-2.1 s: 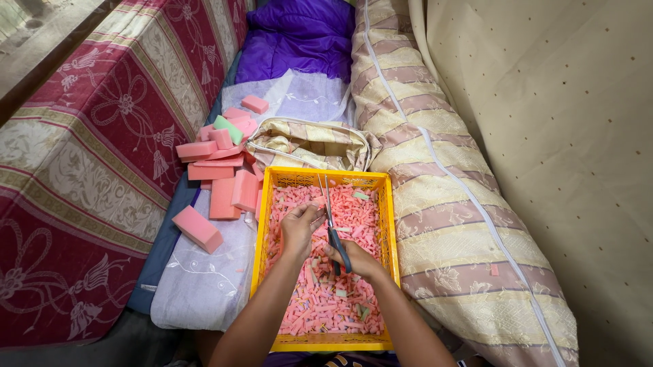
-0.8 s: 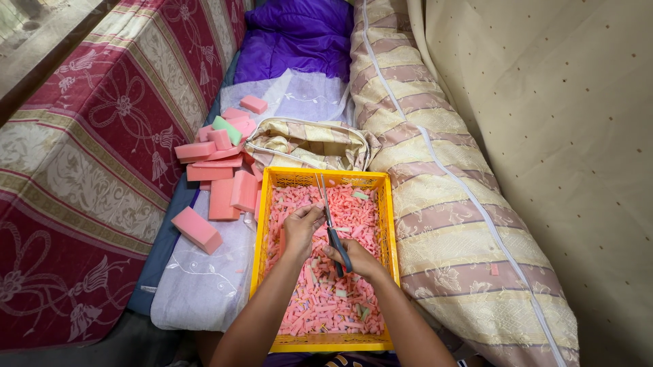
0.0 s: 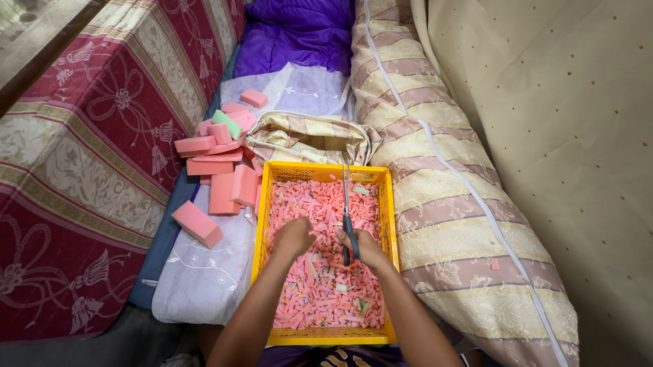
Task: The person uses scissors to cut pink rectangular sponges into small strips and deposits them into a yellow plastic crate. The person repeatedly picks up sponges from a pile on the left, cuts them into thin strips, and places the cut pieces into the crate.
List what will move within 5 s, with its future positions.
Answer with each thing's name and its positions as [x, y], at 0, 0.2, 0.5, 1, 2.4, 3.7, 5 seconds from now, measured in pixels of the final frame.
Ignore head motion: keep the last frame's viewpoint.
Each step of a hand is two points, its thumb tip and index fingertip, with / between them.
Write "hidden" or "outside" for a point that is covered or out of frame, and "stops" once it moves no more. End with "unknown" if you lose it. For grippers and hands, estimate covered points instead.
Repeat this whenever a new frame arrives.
dark-handled scissors: [347, 214] [345, 216] [345, 216] [343, 219] [336, 221] [332, 223] [330, 230]
pink sponge strip: hidden hidden hidden [308, 208] [313, 195] [307, 197] [309, 205]
left hand: [312, 237]/[307, 228] [309, 248]/[302, 234] [310, 243]/[305, 236] [316, 212]/[313, 208] [314, 198]/[316, 195] [308, 198]/[311, 195] [309, 207]/[313, 205]
right hand: [337, 231]/[340, 245] [336, 233]/[339, 246] [337, 233]/[339, 245] [335, 235]/[338, 248] [331, 241]/[335, 252] [327, 242]/[329, 252] [324, 244]/[324, 258]

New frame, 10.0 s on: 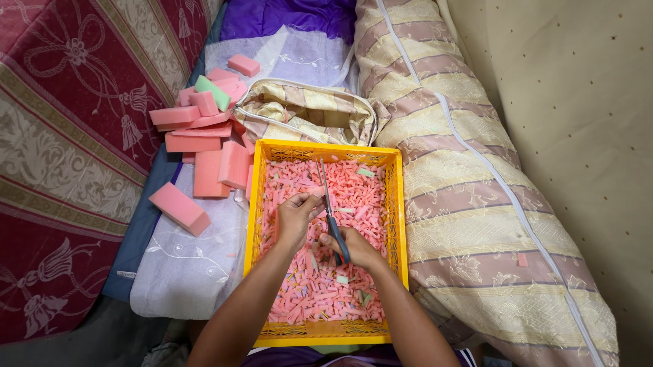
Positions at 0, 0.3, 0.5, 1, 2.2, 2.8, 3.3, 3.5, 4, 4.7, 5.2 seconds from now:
dark-handled scissors: [331, 215] [332, 212] [331, 214] [331, 214] [330, 216] [328, 218] [326, 219] [327, 219] [332, 209] [340, 202] [339, 204]
left hand: [314, 196]/[317, 196] [312, 194]/[314, 195] [309, 192]/[312, 194] [311, 193]/[314, 194] [310, 191]/[314, 192] [312, 195]/[316, 194] [313, 194]/[316, 194] [315, 195]/[316, 194] [309, 190]/[306, 185] [281, 213]/[282, 200] [285, 216]/[288, 200]
right hand: [322, 235]/[322, 243] [324, 232]/[325, 240] [322, 239]/[325, 244] [324, 234]/[323, 242] [321, 241]/[326, 248] [321, 238]/[320, 244] [321, 241]/[320, 244] [320, 242]/[319, 243] [324, 231]/[328, 241] [329, 220]/[331, 232] [329, 222]/[332, 233]

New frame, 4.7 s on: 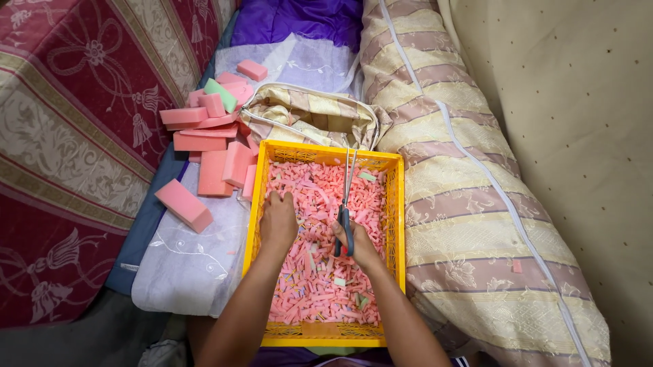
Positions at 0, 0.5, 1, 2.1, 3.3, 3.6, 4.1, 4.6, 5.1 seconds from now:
dark-handled scissors: [344, 206] [343, 207] [328, 222] [338, 213] [337, 214] [333, 217] stops
pink sponge strip: hidden [285, 191] [297, 191] [307, 184] [307, 186] [311, 189] stops
left hand: [286, 215]/[287, 202] [290, 218]/[293, 202] [301, 192]/[298, 189] [308, 192]/[313, 175] [308, 190]/[310, 186] [312, 193]/[316, 189] stops
right hand: [333, 223]/[335, 235] [333, 225]/[335, 236] [322, 242]/[328, 252] [331, 231]/[332, 243] [330, 233]/[330, 244] [327, 238]/[323, 242] stops

